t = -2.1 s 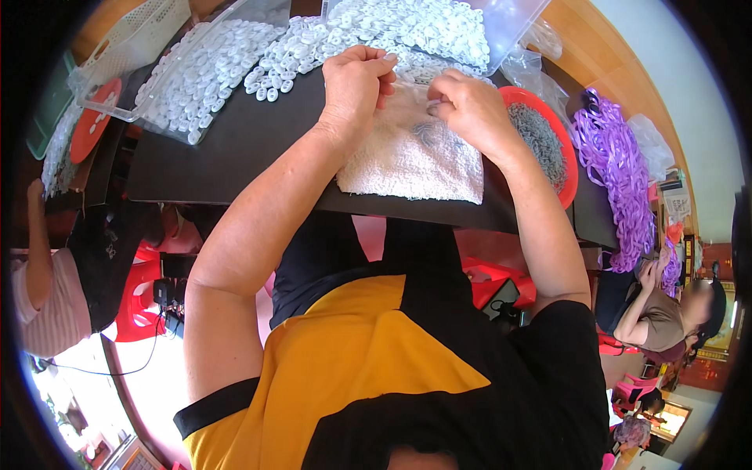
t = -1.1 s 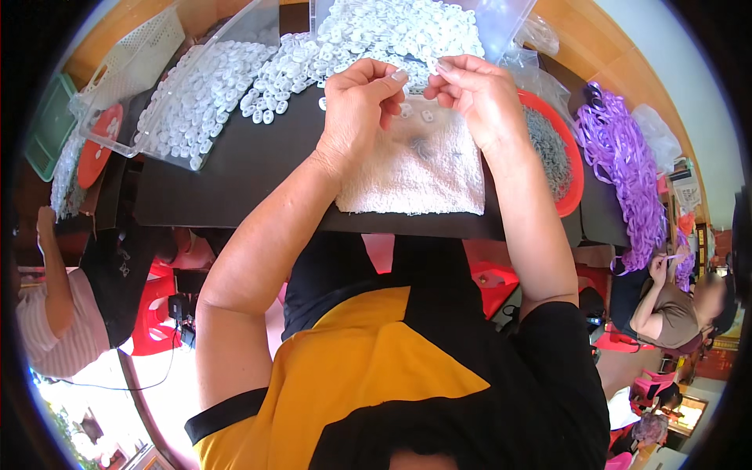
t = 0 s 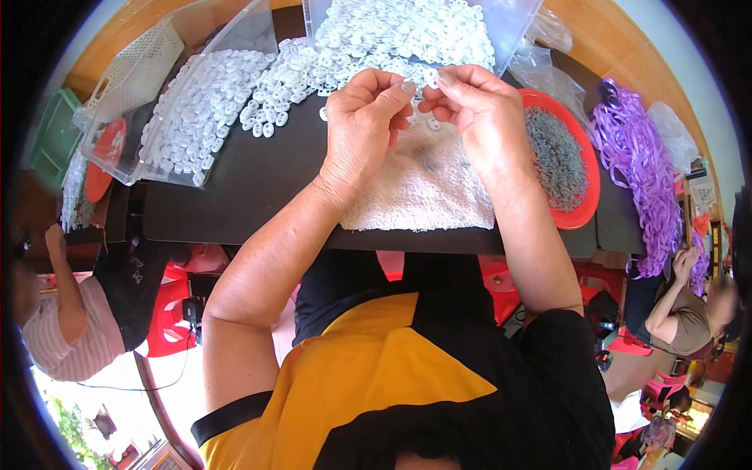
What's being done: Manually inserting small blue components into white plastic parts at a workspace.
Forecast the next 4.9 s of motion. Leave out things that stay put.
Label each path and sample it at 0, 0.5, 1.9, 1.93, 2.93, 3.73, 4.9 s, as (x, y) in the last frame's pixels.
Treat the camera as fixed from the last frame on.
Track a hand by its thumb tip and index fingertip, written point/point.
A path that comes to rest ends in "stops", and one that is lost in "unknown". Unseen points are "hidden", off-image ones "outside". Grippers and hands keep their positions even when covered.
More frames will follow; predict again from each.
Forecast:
small white oval plastic part: (431, 80) (433, 79) (428, 100) (426, 100) (421, 91) (413, 96) hidden
left hand: (408, 86)/(408, 92) (408, 86)/(405, 90) (433, 113)/(429, 88) (433, 113)/(429, 89) (416, 93)/(409, 99) (409, 98)/(408, 105) (409, 92)/(408, 100)
right hand: (443, 76)/(434, 75) (442, 75)/(436, 75) (444, 87)/(433, 96) (442, 88)/(432, 98) (432, 84)/(427, 90) (419, 93)/(422, 104) (448, 110)/(460, 107)

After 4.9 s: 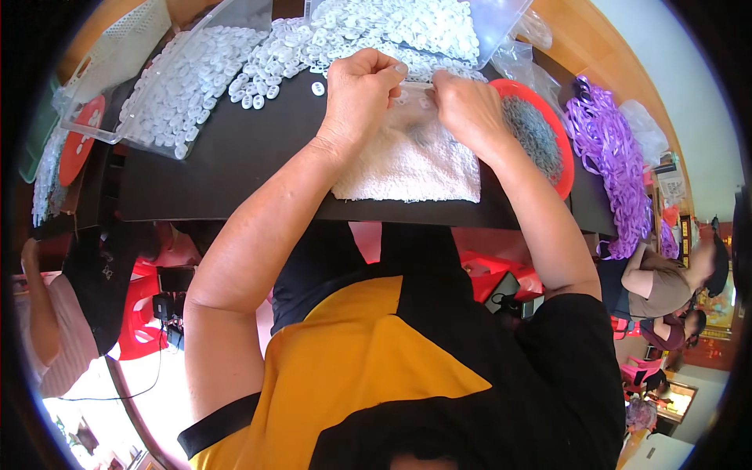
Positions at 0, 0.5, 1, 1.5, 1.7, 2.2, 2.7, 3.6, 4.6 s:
small white oval plastic part: (402, 99) (402, 99) (402, 99) (402, 99) (402, 99) (402, 99) (412, 95) (430, 89) hidden
left hand: (403, 71)/(400, 79) (397, 79)/(396, 83) (427, 99)/(431, 80) (434, 108)/(433, 89) (433, 107)/(431, 90) unknown
right hand: (434, 93)/(445, 92) (430, 93)/(435, 91) (446, 79)/(446, 97) (448, 89)/(445, 107) (445, 87)/(442, 106) (450, 82)/(443, 94) (459, 81)/(453, 92) (449, 87)/(436, 99) (448, 104)/(453, 105)

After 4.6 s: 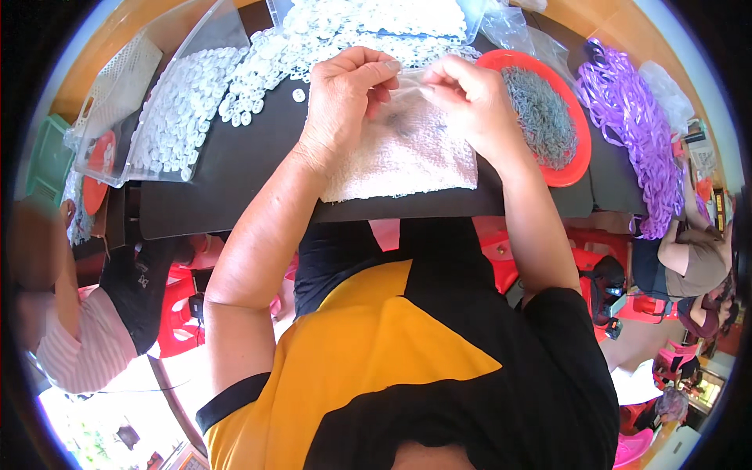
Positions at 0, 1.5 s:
left hand: (391, 64)/(397, 67) (402, 79)/(402, 72)
right hand: (426, 88)/(433, 88) (419, 66)/(418, 72)

